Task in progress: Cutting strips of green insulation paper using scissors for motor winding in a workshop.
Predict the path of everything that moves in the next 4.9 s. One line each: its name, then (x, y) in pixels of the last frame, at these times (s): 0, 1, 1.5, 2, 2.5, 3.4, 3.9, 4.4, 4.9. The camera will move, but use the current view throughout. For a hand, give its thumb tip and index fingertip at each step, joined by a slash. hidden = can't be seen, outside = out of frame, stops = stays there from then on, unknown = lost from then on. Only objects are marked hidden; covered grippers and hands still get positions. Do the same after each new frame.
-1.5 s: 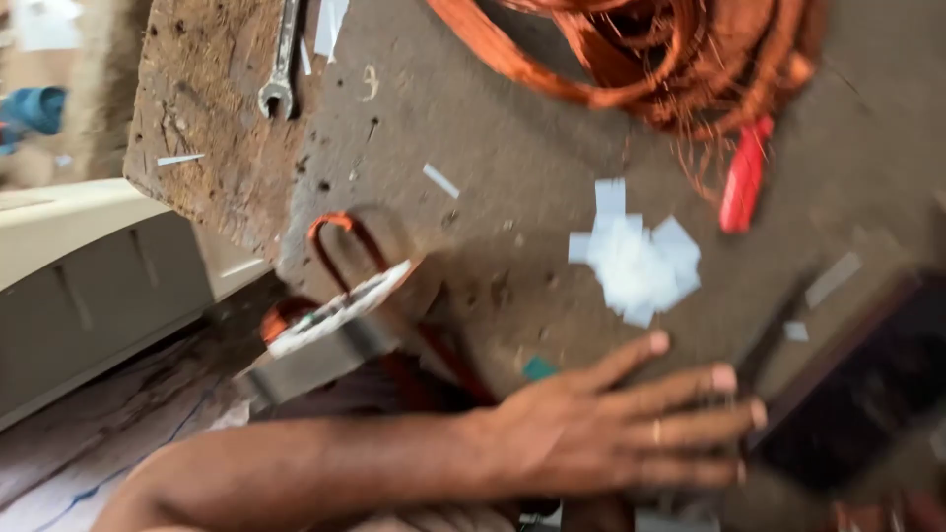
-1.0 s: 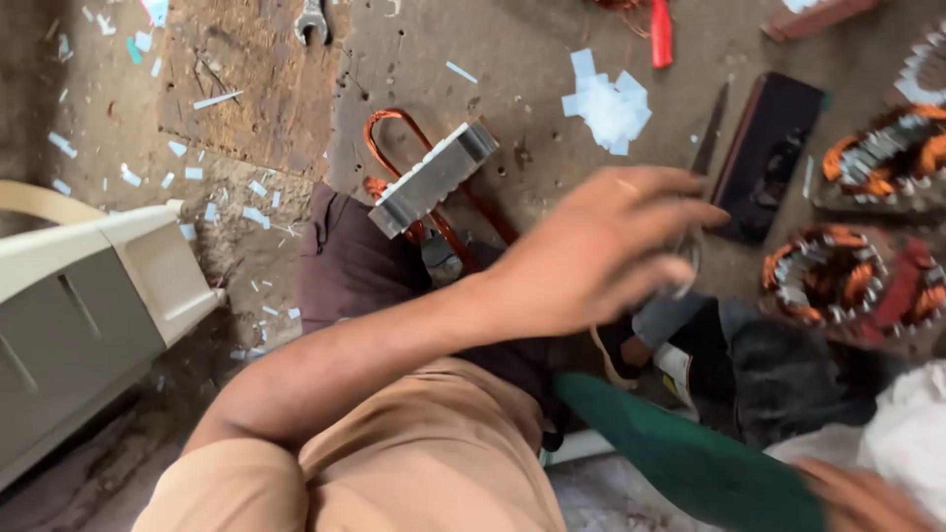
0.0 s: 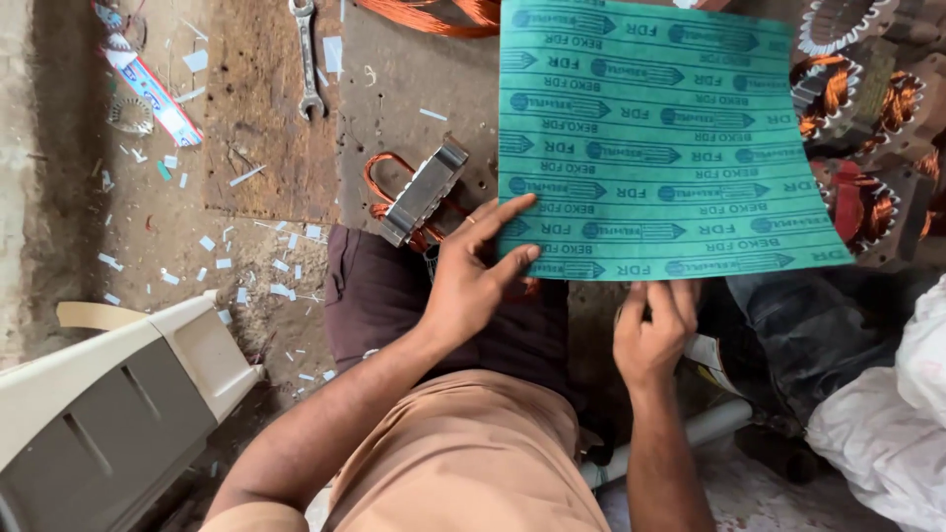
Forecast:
large metal scissors: hidden (610, 331) (594, 380) (556, 389) (544, 384) (541, 367) (542, 364) (541, 346) (541, 340)
green insulation paper sheet: (658, 145) (649, 161) (636, 170) (646, 166) (644, 174) (656, 187) (659, 191) stops
left hand: (533, 252)/(534, 200) (530, 266)/(523, 209) (524, 273)/(522, 216) (527, 272)/(527, 213) (531, 281)/(529, 216) (532, 282)/(530, 215) (536, 273)/(530, 202) stops
right hand: (624, 285)/(628, 257) (600, 350)/(621, 312) (552, 427)/(552, 409) (541, 470)/(539, 445) (519, 457)/(525, 434) (512, 430)/(527, 426) (512, 430)/(527, 423) (512, 418)/(526, 412) (511, 408)/(526, 402)

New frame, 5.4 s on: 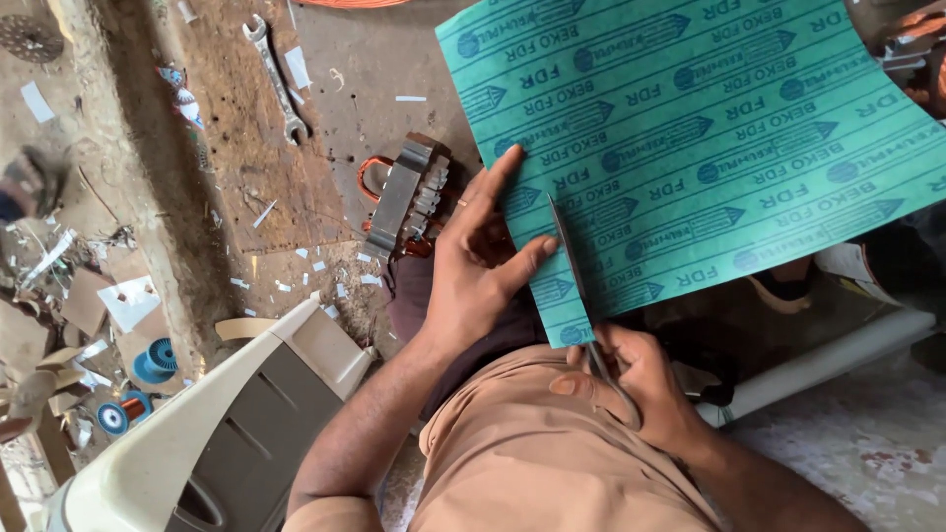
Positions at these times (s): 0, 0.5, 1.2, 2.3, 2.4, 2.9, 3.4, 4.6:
large metal scissors: (587, 310) (587, 300) (584, 288) (582, 276) (582, 278) (569, 248) (548, 208) (608, 80)
green insulation paper sheet: (695, 145) (699, 148) (683, 146) (701, 157) (698, 157) (706, 143) (663, 84) (627, 76)
green paper strip: hidden (553, 287) (545, 286) (540, 296) (535, 287) (519, 296) (482, 277) (214, 136)
left hand: (553, 246)/(516, 149) (560, 261)/(522, 160) (544, 243)/(498, 136) (540, 247)/(486, 134) (540, 250)/(486, 134) (528, 257)/(473, 135) (496, 233)/(434, 93) (369, 234)/(358, 234)
right hand: (557, 391)/(575, 369) (560, 377)/(577, 367) (561, 376)/(560, 348) (554, 364)/(555, 326) (561, 360)/(560, 329) (543, 338)/(537, 294) (516, 299)/(509, 251) (552, 155)/(566, 152)

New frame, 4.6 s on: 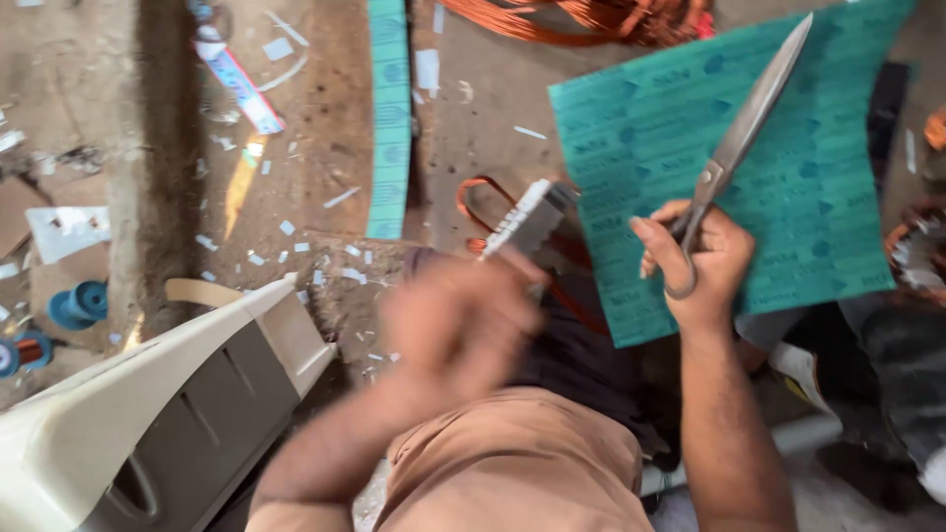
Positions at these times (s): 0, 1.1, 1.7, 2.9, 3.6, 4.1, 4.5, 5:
large metal scissors: (712, 174) (770, 185) (668, 427) (608, 396) (609, 383) (616, 376) (618, 381) (627, 389)
green insulation paper sheet: (732, 177) (712, 181) (700, 189) (700, 206) (712, 218) (713, 227) (714, 233) (715, 238)
left hand: (505, 257)/(495, 253) (612, 336)/(609, 306) (615, 319)/(615, 256) (610, 323)/(601, 243) (617, 323)/(608, 243) (618, 319)/(606, 229) (622, 325)/(609, 232) (621, 304)/(603, 209)
right hand: (639, 221)/(649, 222) (683, 215)/(685, 213) (631, 476)/(641, 462) (587, 462)/(595, 447) (583, 455)/(598, 446) (588, 446)/(598, 433) (586, 438)/(600, 428) (597, 442)/(606, 433)

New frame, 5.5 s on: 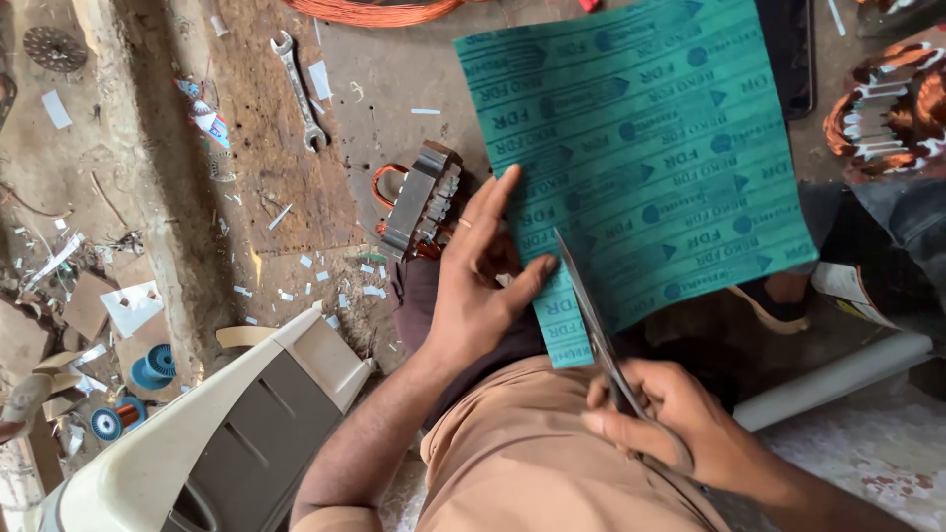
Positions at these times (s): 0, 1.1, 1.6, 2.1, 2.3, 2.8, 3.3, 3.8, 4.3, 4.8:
large metal scissors: (603, 347) (594, 294) (597, 302) (588, 281) (589, 276) (587, 274) (585, 250) (577, 224) (604, 143) (645, 131)
green insulation paper sheet: (643, 166) (657, 154) (657, 148) (667, 139) (676, 142) (679, 144) (685, 148) (671, 131) (648, 139) (648, 139)
green paper strip: (554, 303) (551, 277) (531, 279) (519, 269) (521, 267) (497, 278) (507, 293) (487, 273) (505, 35) outside
left hand: (550, 269)/(511, 169) (551, 261)/(511, 165) (541, 236)/(496, 136) (540, 245)/(493, 137) (544, 253)/(499, 145) (529, 218)/(480, 112) (534, 231)/(486, 116) (527, 218)/(477, 95) outside outside
right hand: (589, 418)/(592, 405) (565, 367)/(572, 356) (564, 371)/(573, 359) (557, 357)/(561, 330) (556, 350)/(559, 323) (552, 346)/(554, 319) (554, 322)/(556, 301) (540, 296)/(539, 267) (559, 205)/(571, 210) (584, 183)/(592, 194)

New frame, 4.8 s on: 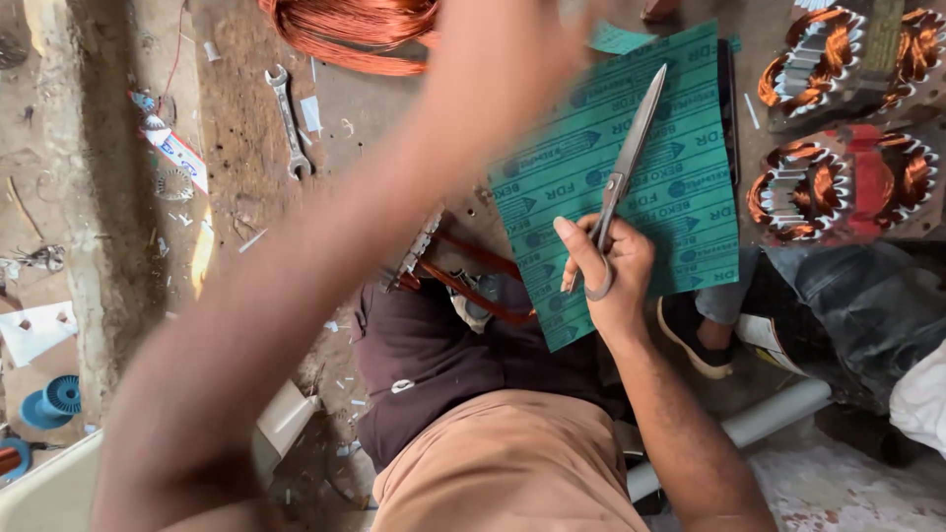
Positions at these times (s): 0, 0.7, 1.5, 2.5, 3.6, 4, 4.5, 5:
large metal scissors: (615, 185) (644, 184) (591, 430) (575, 379) (570, 358) (570, 349) (574, 355) (574, 331)
green insulation paper sheet: (621, 189) (612, 187) (633, 168) (624, 188) (618, 194) (618, 202) (614, 205) (621, 208)
left hand: (587, 38)/(571, 25) (547, 346)/(545, 335) (554, 292)/(558, 268) (554, 301)/(559, 229) (554, 288)/(550, 216) (551, 283)/(538, 202) (552, 262)/(540, 180) (556, 267)/(543, 184)
right hand: (562, 226)/(568, 236) (591, 232)/(592, 238) (582, 497)/(589, 468) (546, 438)/(559, 422) (542, 417)/(561, 419) (542, 399)/(558, 399) (540, 403)/(558, 405) (541, 382)/(561, 388)

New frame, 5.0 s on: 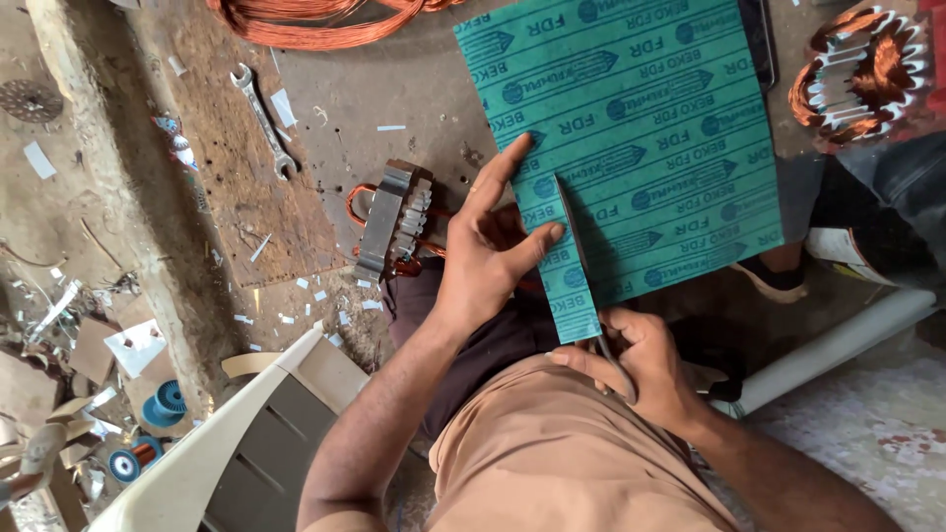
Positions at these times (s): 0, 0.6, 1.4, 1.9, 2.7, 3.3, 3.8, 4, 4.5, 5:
large metal scissors: (591, 293) (586, 270) (585, 274) (577, 270) (590, 272) (600, 289) (636, 324) (767, 323) (692, 203) (552, 326)
green insulation paper sheet: (628, 148) (647, 141) (651, 137) (658, 148) (662, 184) (662, 233) (601, 257) stops
green paper strip: (557, 266) (562, 262) (555, 262) (546, 271) (550, 297) (559, 325) (565, 346) (678, 361) (511, 128) (405, 119)
left hand: (556, 231)/(528, 139) (559, 226)/(521, 124) (550, 220)/(512, 120) (548, 259)/(515, 157) (552, 251)/(521, 144) (565, 294)/(546, 192) (576, 319)/(523, 200) (555, 308)/(532, 260) (531, 323)/(524, 267) (479, 250)/(430, 162)
right hand: (560, 352)/(584, 354) (559, 347)/(565, 323) (567, 358)/(570, 335) (550, 338)/(549, 308) (551, 338)/(555, 308) (559, 349)/(557, 314) (622, 343)/(594, 342) (636, 322)/(667, 296) (577, 263)/(606, 224) (522, 391)/(541, 354)

